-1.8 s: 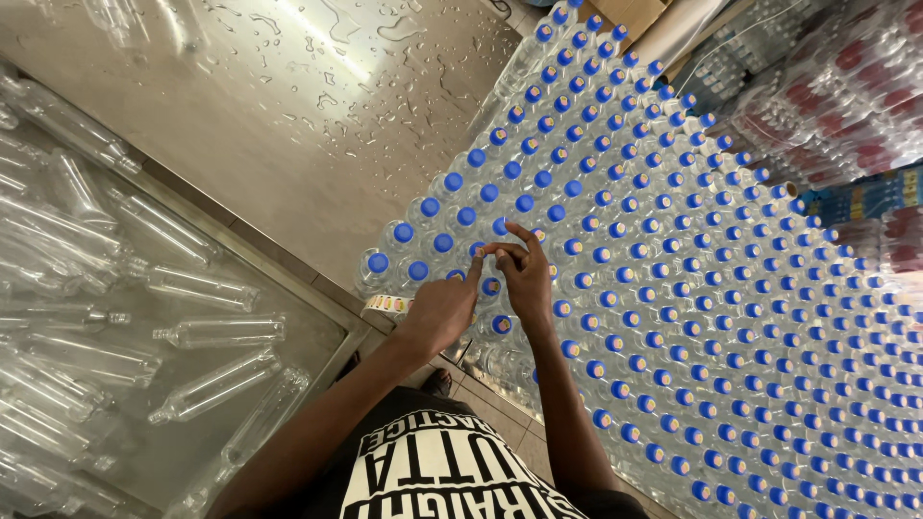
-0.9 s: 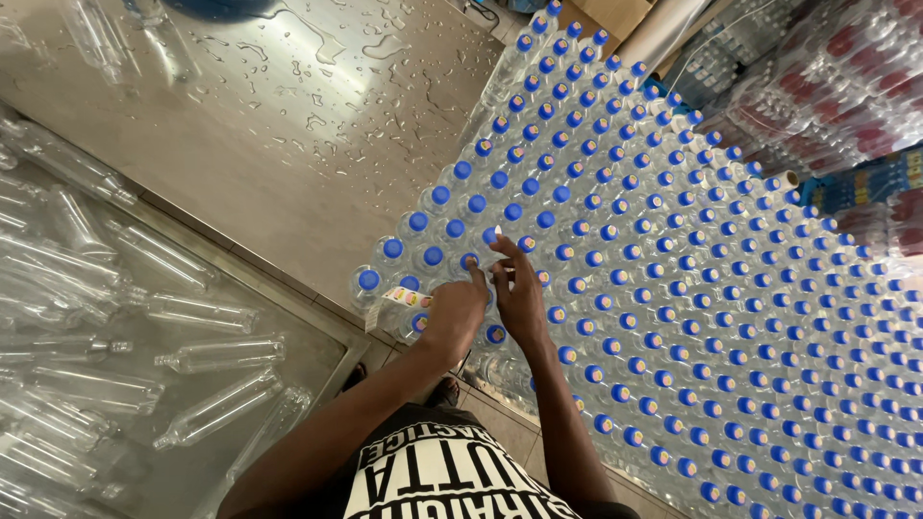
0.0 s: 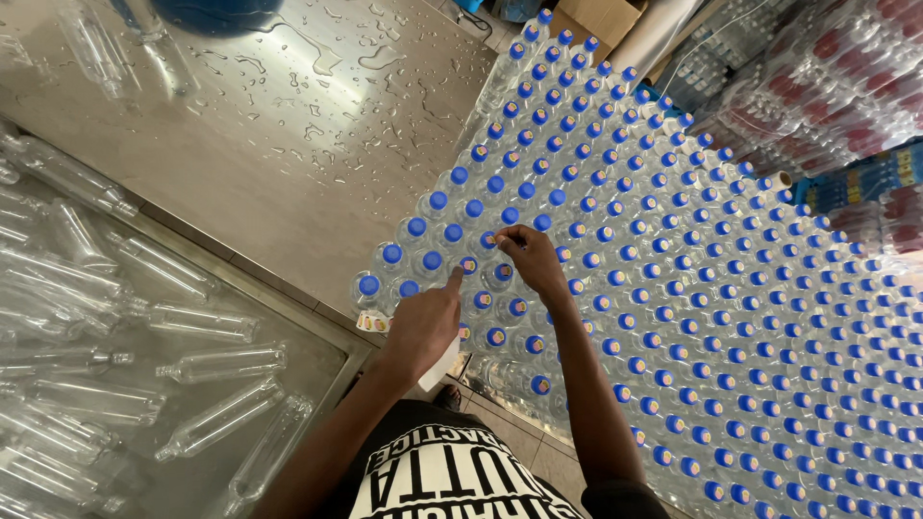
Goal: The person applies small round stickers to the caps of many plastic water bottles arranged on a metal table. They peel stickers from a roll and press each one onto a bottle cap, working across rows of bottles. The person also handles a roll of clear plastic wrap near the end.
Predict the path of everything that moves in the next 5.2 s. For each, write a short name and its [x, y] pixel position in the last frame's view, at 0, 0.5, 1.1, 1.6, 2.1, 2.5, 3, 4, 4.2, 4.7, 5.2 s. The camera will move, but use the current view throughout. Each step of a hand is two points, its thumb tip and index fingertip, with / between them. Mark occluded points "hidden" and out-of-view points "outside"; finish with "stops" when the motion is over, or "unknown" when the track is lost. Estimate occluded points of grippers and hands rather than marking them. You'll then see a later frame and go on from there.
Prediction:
white paper strip of round stickers: [375, 323] [349, 340] [341, 347] [389, 345] [436, 341] [404, 370] [467, 393] [591, 418] [591, 418] [547, 388] [556, 390]
left hand: [451, 308]/[458, 272] [436, 329]/[440, 304] [431, 351]/[433, 328] [372, 348]/[376, 317] [409, 385]/[401, 360] [400, 400]/[410, 358] [449, 411]/[455, 375] [595, 445]/[597, 421] [589, 440]/[591, 416] [549, 412]/[555, 392] [554, 417]/[559, 361]
right hand: [495, 237]/[495, 235] [496, 239]/[497, 235] [492, 236]/[493, 233] [460, 325]/[455, 337] [445, 328]/[459, 321] [472, 378]/[470, 378] unknown

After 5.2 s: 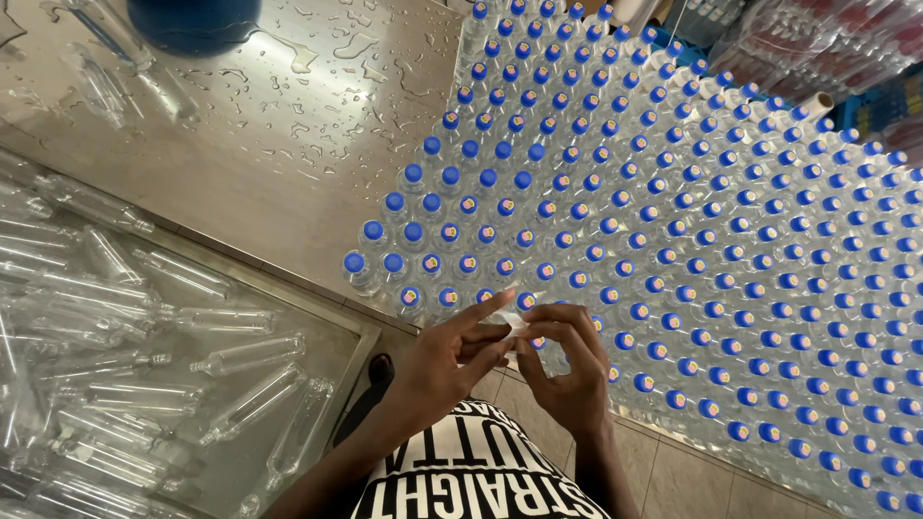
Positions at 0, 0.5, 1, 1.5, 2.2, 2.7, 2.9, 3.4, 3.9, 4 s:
white paper strip of round stickers: [509, 323] [505, 320] [509, 350] [514, 328] [511, 320] [508, 337] [504, 338] [512, 325] [503, 335] [494, 350]
small round pink and yellow sticker: hidden hidden hidden hidden [549, 302] [577, 302] [590, 296] [568, 301] [587, 284] [577, 292]
left hand: [508, 348]/[512, 295] [506, 344]/[510, 301] [507, 341]/[515, 317] [506, 340]/[512, 321] [504, 349]/[510, 298] [514, 355]/[511, 292] [507, 347]/[516, 322] [511, 335]/[516, 314] [510, 329]/[510, 285] [503, 315]/[516, 307]
right hand: [522, 336]/[525, 335] [526, 341]/[542, 338] [516, 341]/[532, 336] [522, 341]/[528, 330] [512, 358]/[550, 318] [524, 342]/[576, 310] [525, 345]/[581, 312] [528, 331]/[562, 311] [534, 352]/[587, 299] [532, 350]/[577, 304]

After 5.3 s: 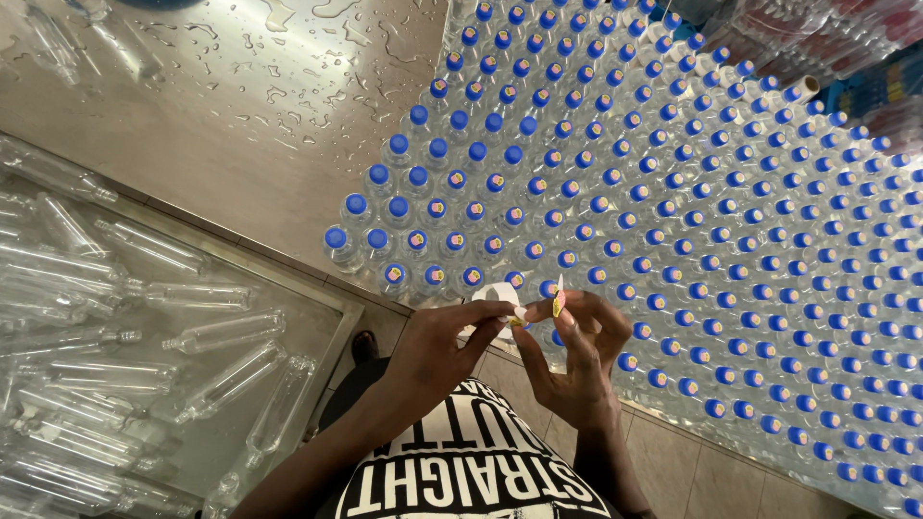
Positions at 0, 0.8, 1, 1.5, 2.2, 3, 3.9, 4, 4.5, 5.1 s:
white paper strip of round stickers: [498, 298] [495, 293] [497, 296] [476, 317] [391, 336] [387, 330] [385, 336] stops
small round pink and yellow sticker: [560, 293] [551, 269] [554, 268] [563, 222] [499, 98] [486, 97] hidden hidden hidden hidden
left hand: [500, 325]/[514, 308] [496, 315]/[513, 305] [502, 316]/[515, 307] [483, 322]/[485, 313] [388, 338]/[400, 323] [383, 331]/[395, 318] [382, 340]/[394, 324] stops
right hand: [524, 322]/[556, 317] [520, 318]/[534, 293] [521, 319]/[534, 295] [521, 280]/[552, 239] [483, 143]/[501, 101] [482, 143]/[472, 102] [498, 130]/[512, 83] [502, 126]/[531, 81] [523, 143]/[546, 108] [520, 147]/[538, 109]

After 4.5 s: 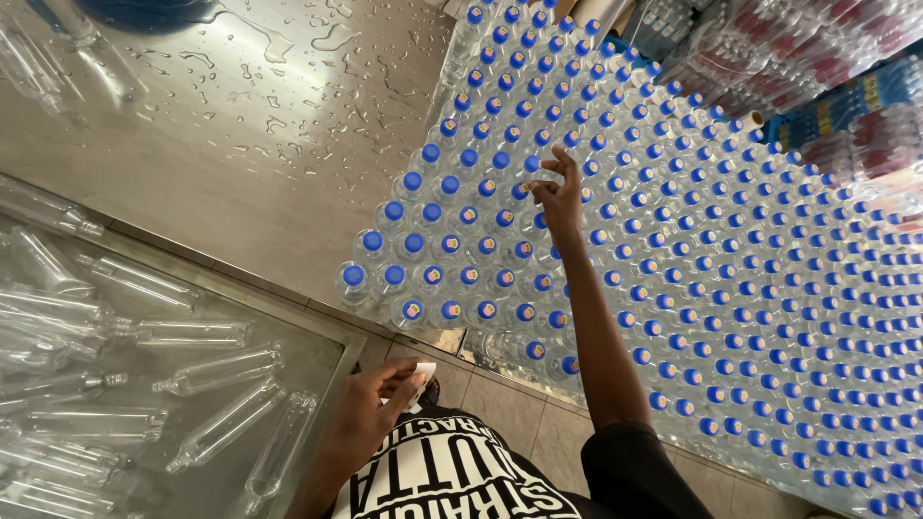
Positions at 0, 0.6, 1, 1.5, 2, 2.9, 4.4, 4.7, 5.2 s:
right hand: [532, 181]/[553, 149] [529, 185]/[547, 151] [521, 186]/[548, 147] [537, 174]/[562, 139] [549, 160]/[563, 141] [537, 160]/[557, 131] [513, 156]/[507, 160] [510, 154]/[507, 158] [502, 154]/[506, 157]

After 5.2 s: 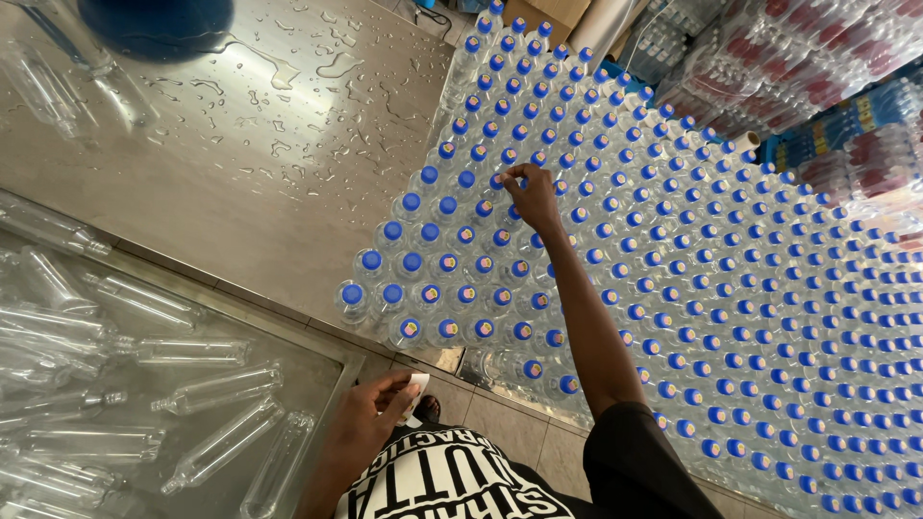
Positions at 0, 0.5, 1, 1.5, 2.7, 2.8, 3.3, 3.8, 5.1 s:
white paper strip of round stickers: [417, 386] [416, 385] [408, 384] [430, 395] [508, 388] [478, 369] [487, 359] [512, 353] [488, 357]
left hand: [415, 390]/[418, 375] [413, 388]/[415, 372] [409, 386]/[411, 355] [433, 385]/[440, 364] [508, 401]/[512, 368] [506, 394]/[510, 370] [513, 388]/[508, 353] [507, 383]/[522, 344] [506, 377]/[516, 361]
right hand: [500, 175]/[503, 177] [496, 174]/[500, 174] [517, 168]/[531, 169] [557, 229]/[555, 225] [520, 393]/[521, 384] [520, 393]/[520, 385] [527, 382]/[530, 382] [526, 382]/[531, 383] [518, 378]/[536, 363]

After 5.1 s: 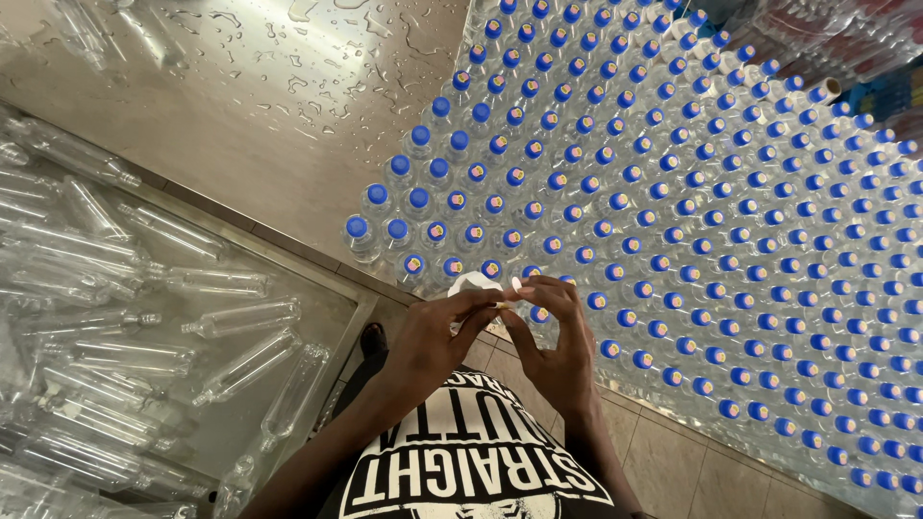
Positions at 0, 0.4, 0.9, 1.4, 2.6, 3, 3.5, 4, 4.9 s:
white paper strip of round stickers: [475, 287] [476, 292] [500, 304] [496, 327] [485, 303] [496, 305] [503, 307] [537, 337] [534, 334]
left hand: [493, 309]/[506, 294] [492, 310]/[506, 297] [497, 318]/[502, 285] [488, 299]/[499, 278] [505, 317]/[519, 303] [505, 320]/[518, 309] [520, 324]/[532, 308] [542, 349]/[547, 318] [540, 338]/[548, 307]
right hand: [505, 310]/[522, 293] [501, 310]/[510, 301] [515, 304]/[534, 285] [508, 325]/[551, 278] [520, 320]/[554, 278] [522, 322]/[550, 279] [534, 328]/[563, 288] [550, 325]/[567, 314] [556, 338]/[613, 306]

